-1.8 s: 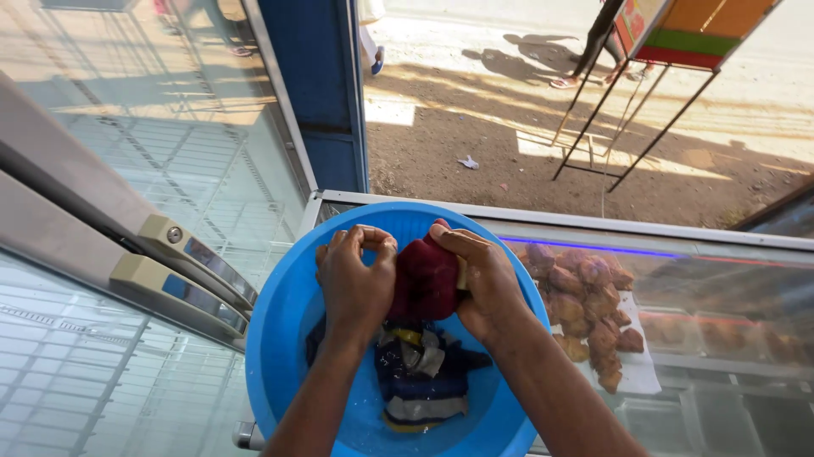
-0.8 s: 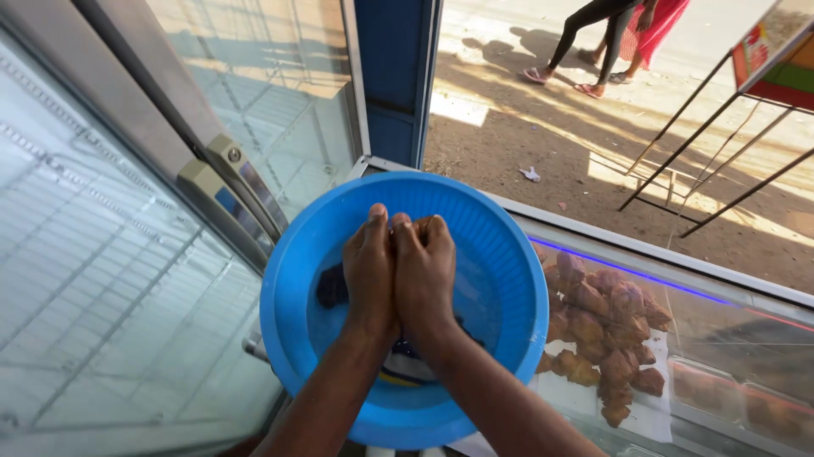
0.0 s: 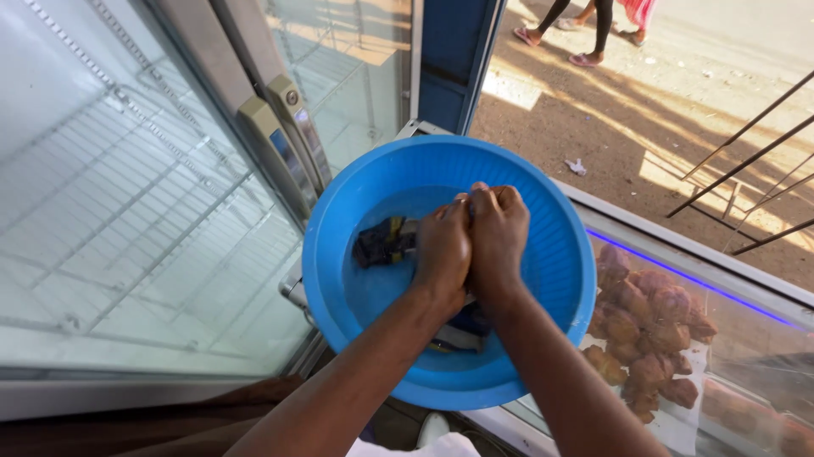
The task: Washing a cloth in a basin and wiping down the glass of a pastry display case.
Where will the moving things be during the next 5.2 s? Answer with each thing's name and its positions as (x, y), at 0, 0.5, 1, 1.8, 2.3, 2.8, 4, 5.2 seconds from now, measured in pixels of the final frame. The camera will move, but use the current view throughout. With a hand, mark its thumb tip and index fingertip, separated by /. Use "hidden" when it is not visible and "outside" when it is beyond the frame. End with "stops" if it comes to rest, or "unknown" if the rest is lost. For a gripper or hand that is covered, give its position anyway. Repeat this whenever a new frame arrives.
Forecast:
maroon cloth: hidden (446, 266) (501, 247) (460, 220) (470, 237) (477, 188) hidden (653, 231)
pale yellow soap bar: hidden (474, 222) hidden hidden hidden (479, 221) hidden (597, 346)
left hand: (467, 195)/(478, 221) (423, 159)/(441, 189) (520, 229)/(515, 230) (474, 185)/(477, 206) (486, 172)/(495, 180) (469, 163)/(480, 185) (486, 193)/(497, 207) (705, 162)/(701, 171)
right hand: (464, 186)/(456, 183) (438, 209)/(447, 222) (537, 184)/(542, 194) (477, 204)/(462, 194) (497, 171)/(477, 190) (453, 204)/(470, 210) (480, 201)/(466, 185) (698, 307)/(671, 268)

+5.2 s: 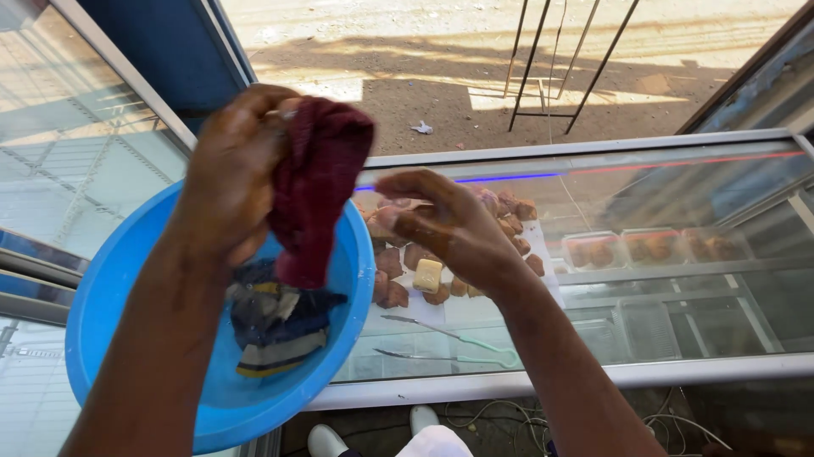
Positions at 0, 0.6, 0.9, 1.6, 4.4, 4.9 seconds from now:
maroon cloth: (318, 178) (536, 223) (559, 253) (694, 288) outside (789, 282)
left hand: (304, 105)/(314, 113) (501, 231)/(499, 225) (519, 227)/(512, 190) (617, 251)/(625, 223) unknown
right hand: (385, 217)/(380, 194) (567, 202)/(576, 192) (604, 232)/(627, 225) (789, 251)/(812, 237) outside (790, 267)/outside

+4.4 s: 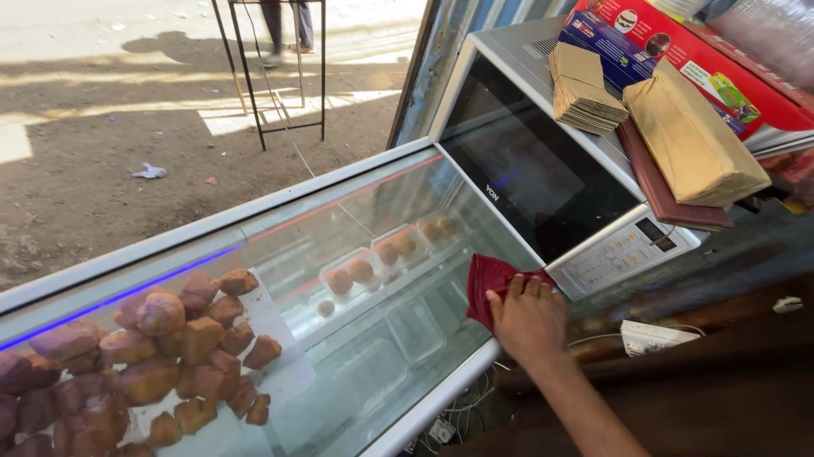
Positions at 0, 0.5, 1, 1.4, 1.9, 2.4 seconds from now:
maroon cloth: (493, 287) (462, 281) (285, 275) (43, 444) (403, 223) outside
right hand: (487, 293)/(522, 277) (457, 270)/(479, 253) (257, 278)/(271, 230) outside (386, 216)/(417, 190) outside

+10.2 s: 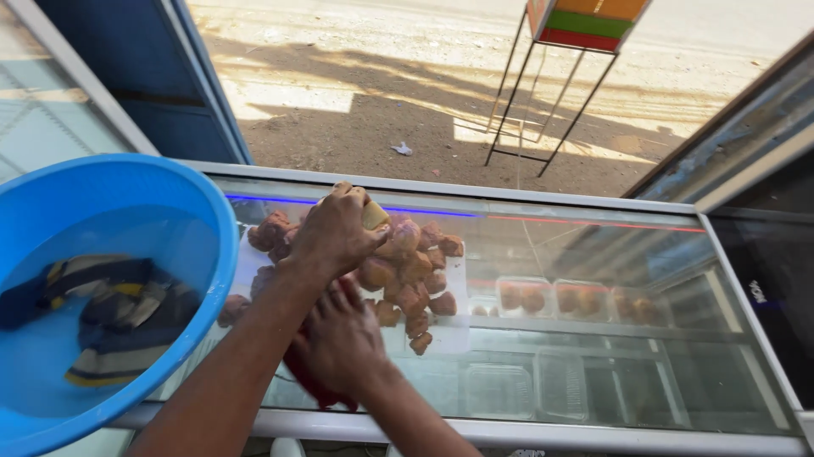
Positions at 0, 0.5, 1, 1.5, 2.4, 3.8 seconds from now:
maroon cloth: (312, 366) (670, 370) (587, 354) (348, 332) (263, 323) (69, 353)
pale yellow soap bar: (373, 215) (497, 232) (557, 240) (557, 250) hidden hidden
blue plastic basin: (89, 302) (89, 302) (89, 302) (89, 302) (81, 246) (49, 203)
left hand: (387, 231)/(368, 216) (501, 246)/(484, 229) (563, 255)/(547, 228) (268, 349)/(274, 337) (54, 343)/(75, 315) outside
right hand: (292, 337)/(308, 292) (649, 342)/(692, 325) (578, 331)/(622, 309) (326, 315)/(349, 266) (233, 307)/(256, 256) (50, 420)/(50, 365)

